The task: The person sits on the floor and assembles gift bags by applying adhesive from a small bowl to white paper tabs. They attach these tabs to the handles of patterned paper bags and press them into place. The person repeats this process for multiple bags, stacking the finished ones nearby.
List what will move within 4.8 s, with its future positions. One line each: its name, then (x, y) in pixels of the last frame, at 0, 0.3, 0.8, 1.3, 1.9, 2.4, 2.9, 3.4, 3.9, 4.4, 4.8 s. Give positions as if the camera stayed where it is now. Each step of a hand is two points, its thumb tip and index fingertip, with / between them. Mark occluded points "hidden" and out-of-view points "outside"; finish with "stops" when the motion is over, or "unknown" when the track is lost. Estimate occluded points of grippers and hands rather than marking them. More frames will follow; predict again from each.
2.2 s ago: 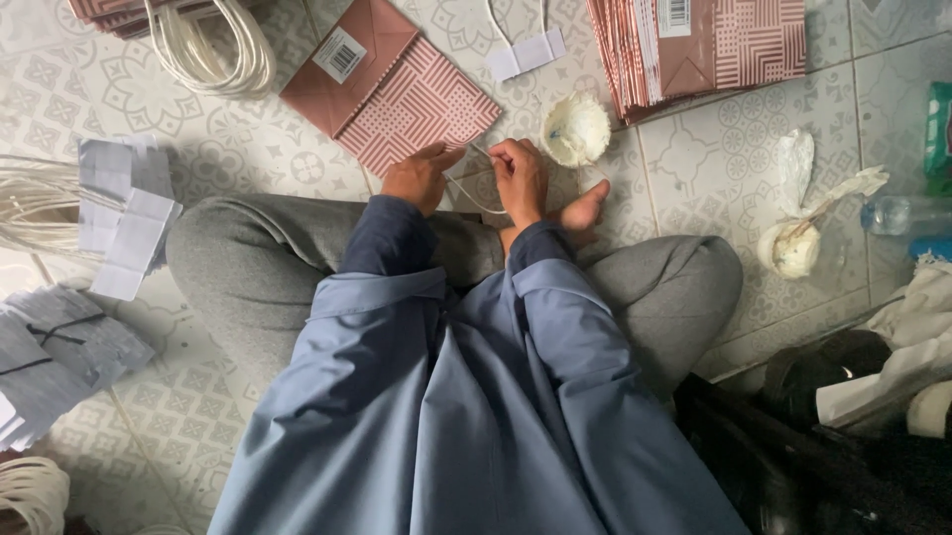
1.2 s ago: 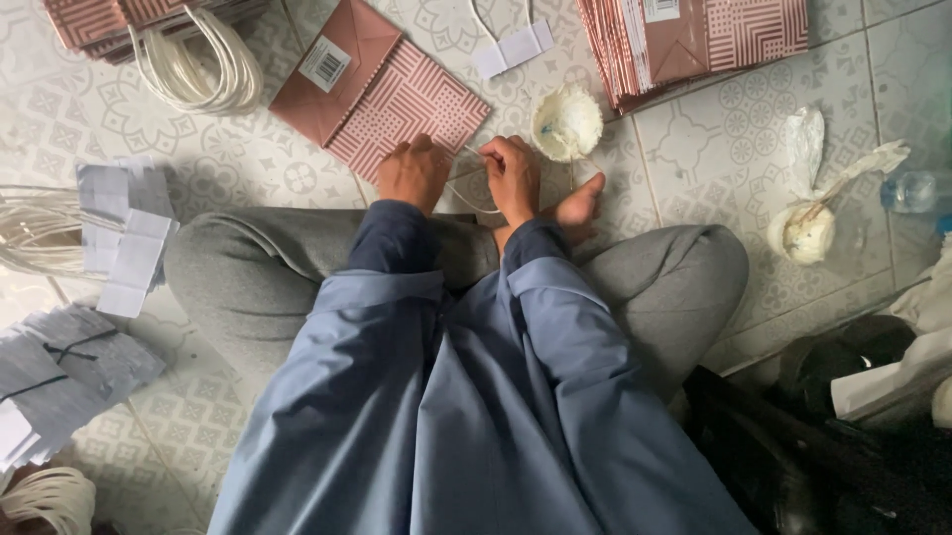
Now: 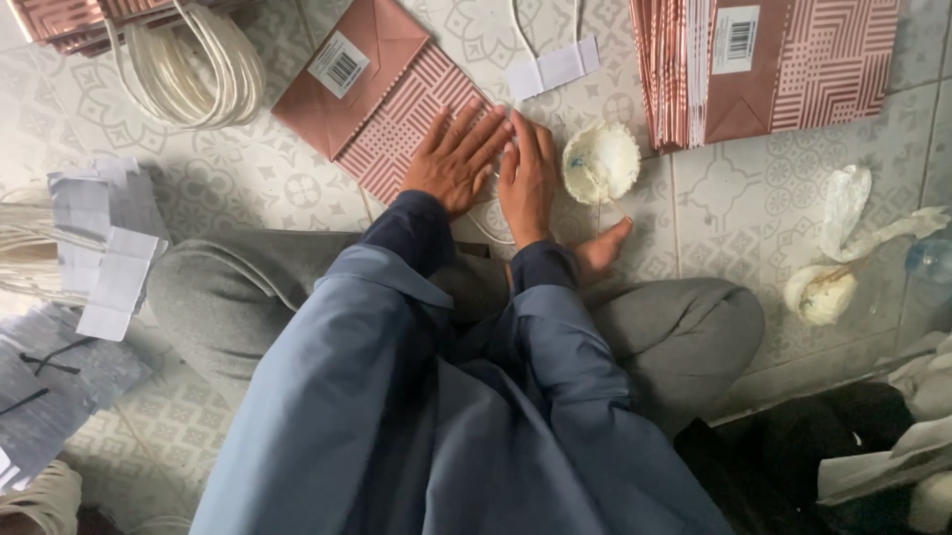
copper patterned paper bag: (387, 98) (385, 100) (386, 112) (395, 117) (422, 87) (424, 80) (421, 64) (414, 71) (414, 81) stops
white cord handle with paper tab: (485, 220) (485, 220) (485, 220) (485, 220) (485, 220) (485, 220) (486, 176) (468, 163) (467, 169) (475, 182) (475, 185)
white cord handle with paper tab: (549, 45) (549, 45) (549, 45) (549, 45) (549, 45) (586, 40) (657, 251) (494, 195) (486, 188) stops
left hand: (498, 165)/(510, 124) (496, 170)/(514, 128) (493, 162)/(495, 123) (394, 161)/(366, 116) (456, 178)/(464, 166) (464, 178)/(459, 178) (451, 160)/(447, 142) (433, 160)/(442, 145) (435, 164)/(443, 148) (441, 169)/(446, 153) (441, 173)/(446, 155)
right hand: (515, 143)/(514, 112) (508, 144)/(513, 117) (513, 137)/(516, 130) (415, 242)/(402, 236) (570, 17)/(585, 4) (593, 49)/(605, 39) (622, 262)/(632, 254) (528, 218)/(519, 202) (518, 201)/(511, 186) stops

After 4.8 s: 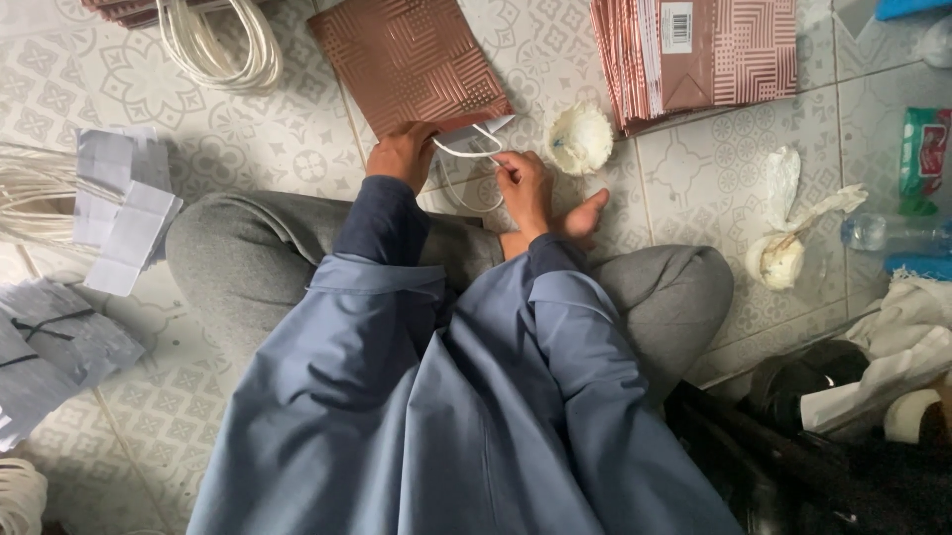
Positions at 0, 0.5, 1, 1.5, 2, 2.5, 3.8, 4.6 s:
white cord handle with paper tab: (467, 143) (467, 144) (467, 145) (469, 149) (471, 151) (472, 158) (474, 161) (486, 177)
left hand: (434, 146)/(437, 130) (432, 146)/(436, 129) (434, 147)/(438, 130) (435, 146)/(437, 131) (434, 146)/(438, 130) (434, 150)/(440, 133) (435, 152)/(439, 134) (482, 92)/(473, 85)

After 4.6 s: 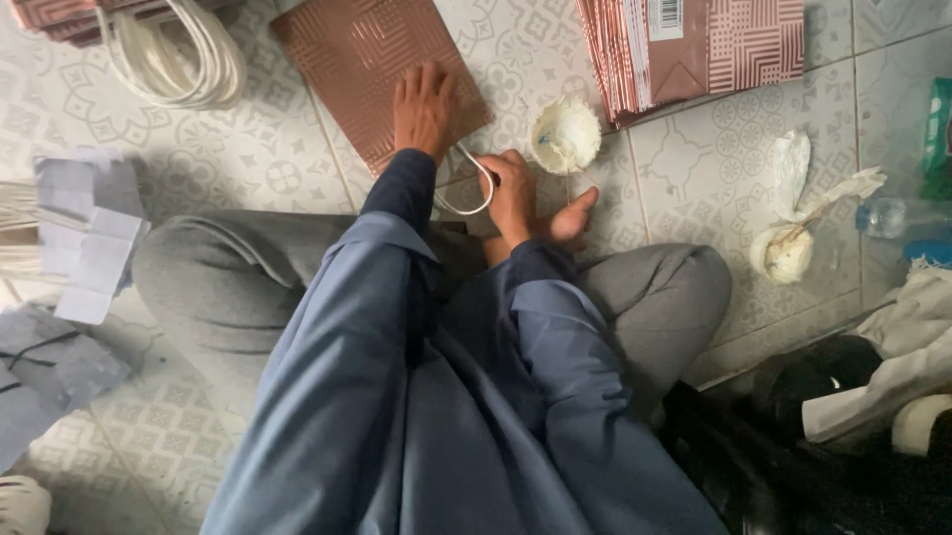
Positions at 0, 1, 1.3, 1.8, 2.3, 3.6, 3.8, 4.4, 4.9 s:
copper patterned paper bag: (379, 71) (376, 76) (374, 79) (359, 67) (365, 66) (414, 64) (417, 57) outside outside
white cord handle with paper tab: (464, 184) hidden hidden hidden hidden (485, 169) (488, 184) (166, 51) (180, 37)
white cord handle with paper tab: (464, 189) hidden hidden hidden hidden (485, 169) (488, 184) (166, 51) (180, 37)
left hand: (457, 93)/(448, 87) (474, 77)/(462, 54) (477, 65)/(469, 17) (423, 52)/(434, 23) (419, 110)/(397, 71) (396, 142)/(367, 114) (405, 149)/(373, 104) outside outside
right hand: (486, 173)/(472, 159) (478, 161)/(471, 148) (467, 116)/(471, 104) (434, 99)/(461, 61) (397, 109)/(413, 62) (488, 77)/(499, 66) (491, 99)/(497, 83) outside outside

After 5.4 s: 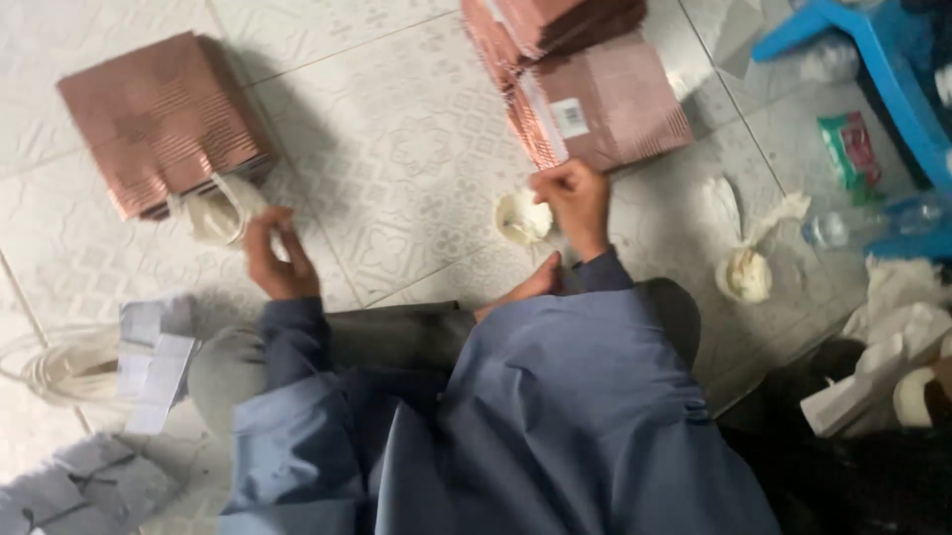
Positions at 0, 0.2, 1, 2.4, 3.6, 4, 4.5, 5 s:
copper patterned paper bag: (613, 104) (613, 104) (626, 105) (375, 207) (373, 204) (376, 202) (382, 204) (377, 209)
left hand: (281, 222)/(290, 215) (495, 208)/(504, 199) (588, 169)/(579, 128) (367, 228)/(354, 220) (353, 212)/(335, 185) (361, 225)/(349, 220) (355, 215)/(339, 197) (357, 240)/(334, 210)
right hand: (533, 178)/(541, 177) (694, 151)/(659, 163) (689, 139)/(707, 128) (427, 290)/(408, 274) (426, 290)/(406, 272) (419, 292)/(407, 269) (429, 291)/(420, 270) (427, 295)/(418, 275)

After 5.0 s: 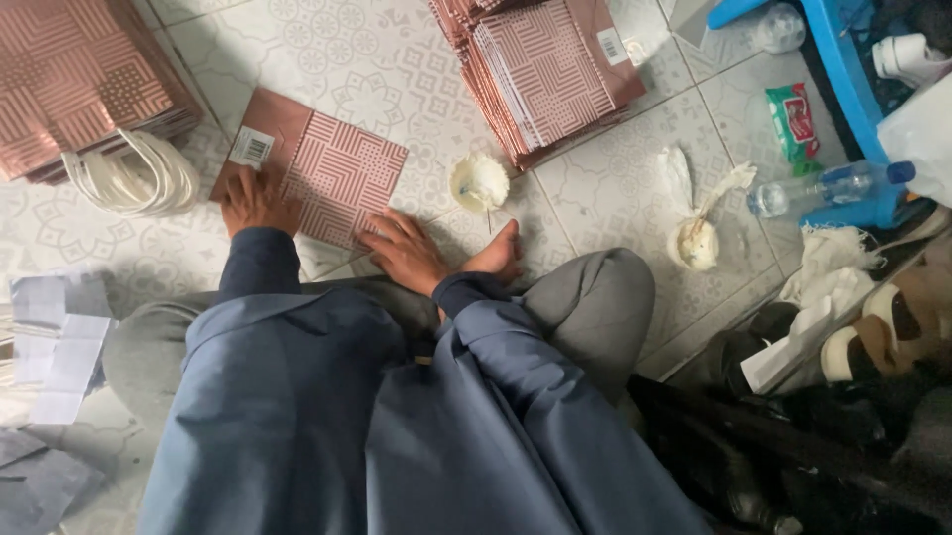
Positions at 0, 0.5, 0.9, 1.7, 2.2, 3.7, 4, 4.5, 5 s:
white cord handle with paper tab: hidden hidden hidden hidden (40, 345) (356, 195) (348, 210) (362, 180) (362, 180)
white cord handle with paper tab: hidden hidden hidden hidden hidden (340, 211) (321, 208) (339, 211) (339, 211)
left hand: (294, 201)/(267, 168) (345, 257)/(337, 231) (363, 247)/(359, 243) outside (56, 398)/(27, 395) (371, 243)/(333, 224) (355, 233)/(350, 228) (376, 217)/(316, 180) (477, 209)/(429, 151)
right hand: (371, 259)/(361, 237) (377, 252)/(364, 233) (364, 262)/(374, 260) (244, 286)/(250, 284) (51, 328)/(57, 312) (394, 213)/(400, 181) (453, 201)/(453, 161) (495, 193)/(488, 179) (489, 170)/(482, 156)

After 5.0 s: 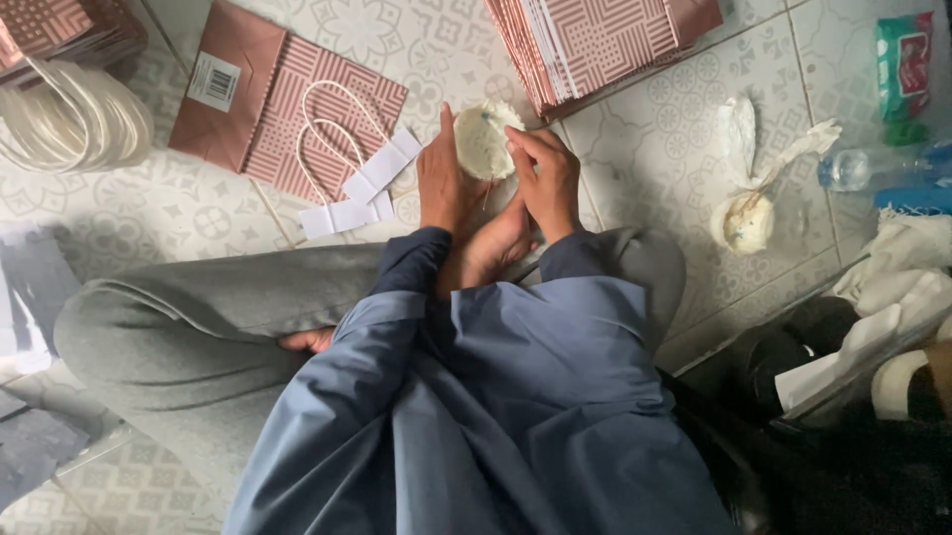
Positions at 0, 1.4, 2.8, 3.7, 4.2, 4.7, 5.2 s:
thin glue applicator stick: (498, 160) (491, 153) (387, 186) (370, 200) (373, 196) (383, 190) (353, 207)
left hand: (496, 181)/(440, 111) (496, 184)/(440, 113) (368, 203)/(346, 179) (342, 201)/(337, 191) stops
right hand: (512, 145)/(505, 127) (505, 149)/(490, 141) (416, 201)/(411, 192) (391, 225)/(393, 228) (392, 220)/(387, 218) (397, 214)/(392, 210) (385, 230)/(379, 223)

